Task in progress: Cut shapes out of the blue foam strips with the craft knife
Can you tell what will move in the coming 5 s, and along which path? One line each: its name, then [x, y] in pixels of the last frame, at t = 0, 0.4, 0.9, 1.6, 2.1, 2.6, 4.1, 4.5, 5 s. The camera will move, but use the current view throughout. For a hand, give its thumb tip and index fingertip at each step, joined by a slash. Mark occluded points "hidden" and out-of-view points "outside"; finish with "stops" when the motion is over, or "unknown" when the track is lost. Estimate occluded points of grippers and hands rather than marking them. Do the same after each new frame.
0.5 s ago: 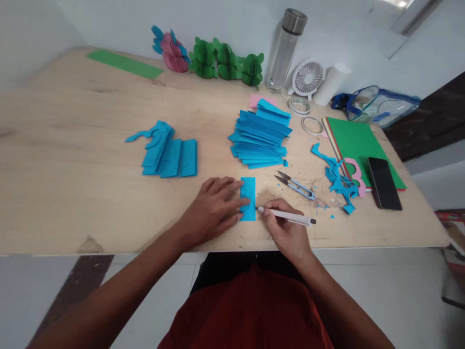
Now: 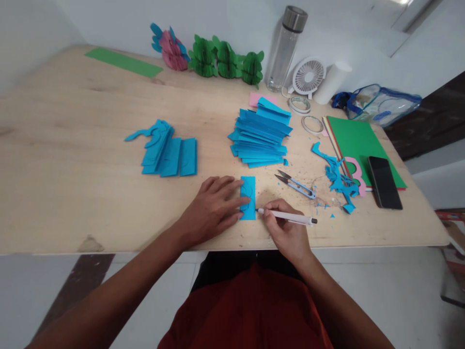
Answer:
white pen: [287, 215] [292, 215] [278, 228] [274, 231] [273, 232] [276, 232] [284, 229] [288, 225] [287, 224]
right hand: [266, 212]/[264, 217] [269, 212]/[267, 215] [254, 223]/[251, 225] [253, 224]/[248, 225] [251, 223]/[246, 227] [255, 223]/[249, 226] [261, 220]/[257, 223] [266, 217]/[263, 219] [267, 215]/[263, 214]

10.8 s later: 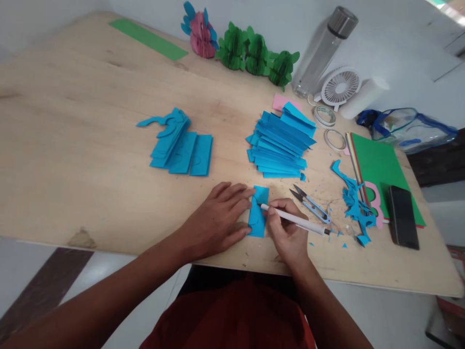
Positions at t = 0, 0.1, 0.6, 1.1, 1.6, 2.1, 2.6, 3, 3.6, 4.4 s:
white pen: [294, 219] [291, 219] [286, 219] [287, 219] [290, 220] [291, 219] [290, 218] [290, 219] [290, 218] [299, 234]
right hand: [270, 210]/[267, 210] [266, 210]/[264, 212] [263, 211]/[260, 213] [264, 211]/[262, 212] [267, 211]/[264, 213] [269, 207]/[266, 211] [268, 209]/[267, 210] [267, 211]/[266, 213] [268, 208]/[267, 211] [275, 220]/[268, 214]

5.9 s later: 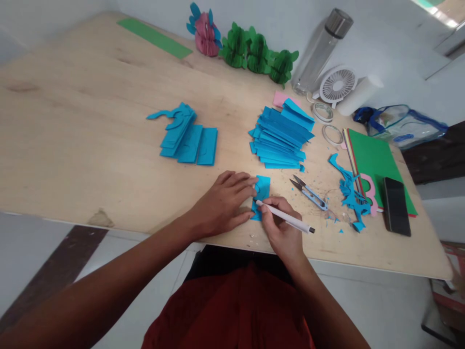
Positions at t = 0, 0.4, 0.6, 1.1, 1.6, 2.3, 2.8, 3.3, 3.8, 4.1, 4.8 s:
white pen: [285, 216] [285, 217] [284, 217] [284, 218] [285, 218] [284, 219] [287, 220] [289, 220] [291, 222] [292, 223] [293, 227]
right hand: [263, 207]/[261, 208] [264, 207]/[262, 207] [263, 207]/[260, 208] [264, 208]/[261, 207] [265, 208]/[261, 207] [265, 209]/[261, 209] [267, 209]/[264, 207] [269, 210]/[267, 209] [271, 211]/[269, 211] [271, 211]/[269, 211] [271, 215]/[269, 215]

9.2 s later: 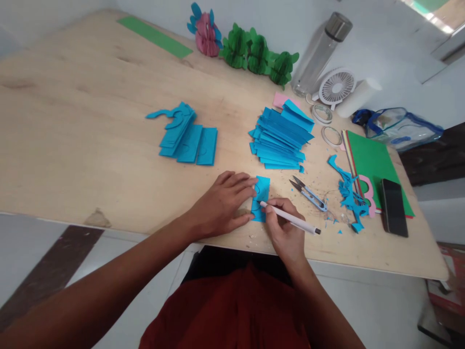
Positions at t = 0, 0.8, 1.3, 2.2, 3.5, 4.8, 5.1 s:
white pen: [290, 217] [293, 227] [292, 228] [319, 234] [285, 240] [318, 246] [319, 249]
blue cut-out shape template: [258, 201] [258, 201] [258, 201] [259, 200] [264, 212] [290, 219] [291, 220]
left hand: [251, 214]/[257, 198] [251, 215]/[257, 198] [251, 215]/[257, 198] [250, 215]/[256, 199] [251, 219]/[257, 221] [261, 217]/[265, 219] [242, 207]/[245, 211]
right hand: [268, 207]/[266, 206] [272, 212]/[269, 215] [270, 215]/[267, 218] [297, 216]/[292, 210] [278, 224]/[273, 210] [291, 229]/[291, 220] [291, 231]/[290, 219]

